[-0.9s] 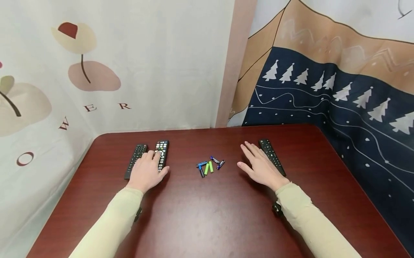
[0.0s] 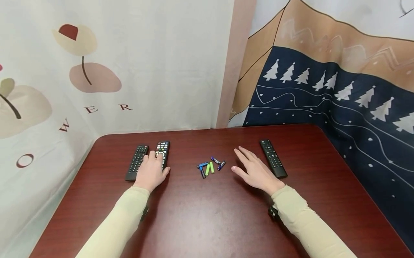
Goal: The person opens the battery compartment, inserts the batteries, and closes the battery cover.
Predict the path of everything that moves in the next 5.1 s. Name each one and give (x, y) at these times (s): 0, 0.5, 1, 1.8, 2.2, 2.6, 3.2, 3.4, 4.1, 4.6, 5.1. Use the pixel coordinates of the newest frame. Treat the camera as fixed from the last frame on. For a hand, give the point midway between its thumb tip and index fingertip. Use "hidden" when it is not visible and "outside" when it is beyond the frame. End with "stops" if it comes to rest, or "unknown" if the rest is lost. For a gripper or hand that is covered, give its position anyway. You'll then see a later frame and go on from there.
black remote with white buttons: (161, 159) (162, 157) (165, 156) (172, 152) (178, 151) (183, 151) (191, 152) (194, 152) (196, 152) stops
black battery cover: hidden hidden hidden hidden hidden (185, 167) (193, 168) (195, 169) (201, 168) stops
left hand: (158, 162) (155, 160) (157, 156) (166, 150) (171, 149) (176, 150) (184, 151) (186, 151) (189, 151) stops

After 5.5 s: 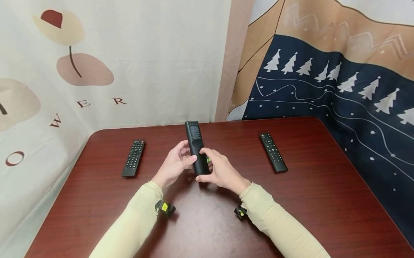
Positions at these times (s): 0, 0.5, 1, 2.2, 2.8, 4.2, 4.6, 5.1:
black remote with white buttons: (196, 148) (197, 148) (195, 148) (194, 149) (193, 149) (189, 150) stops
black battery cover: (202, 165) (203, 165) (202, 161) (209, 161) (220, 159) (235, 162) (237, 163) (240, 163)
left hand: (190, 149) (189, 149) (187, 149) (185, 150) (183, 149) (179, 149) stops
right hand: (193, 165) (193, 165) (193, 162) (207, 156) (218, 153) (231, 155) (234, 156) (235, 156)

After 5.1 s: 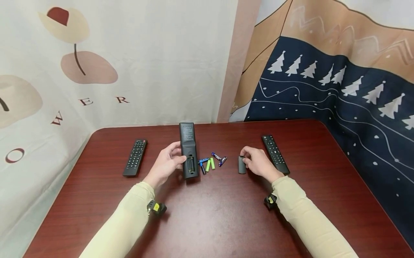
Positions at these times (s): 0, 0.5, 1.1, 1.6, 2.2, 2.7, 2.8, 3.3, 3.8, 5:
right hand: (237, 158) (238, 158) (230, 158) (221, 161) (216, 163) (215, 164) (215, 164) (216, 165) (217, 165) (210, 166)

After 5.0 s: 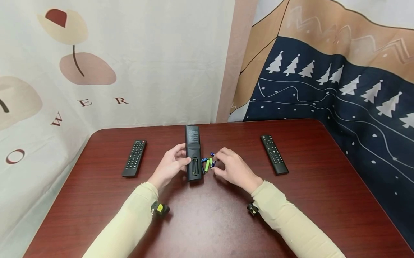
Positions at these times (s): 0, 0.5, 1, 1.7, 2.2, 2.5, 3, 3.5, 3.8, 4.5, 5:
blue and silver battery: (213, 163) (208, 165) (206, 168) (203, 170) (201, 171) (201, 172) (201, 172) (201, 170) (201, 169) (202, 167) (204, 166)
right hand: (208, 166) (204, 167) (200, 170) (196, 171) (196, 172) (195, 173) (195, 175) (197, 173) (198, 170) (199, 167) (200, 167)

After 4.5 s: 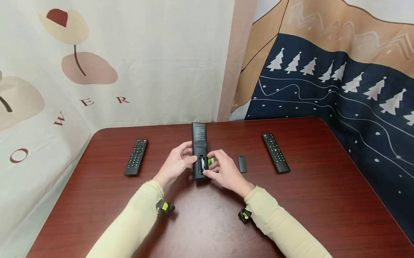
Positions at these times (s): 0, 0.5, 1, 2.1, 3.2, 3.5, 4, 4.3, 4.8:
right hand: (200, 165) (201, 166) (202, 166) (204, 164) (213, 159) (212, 158) (210, 156) stops

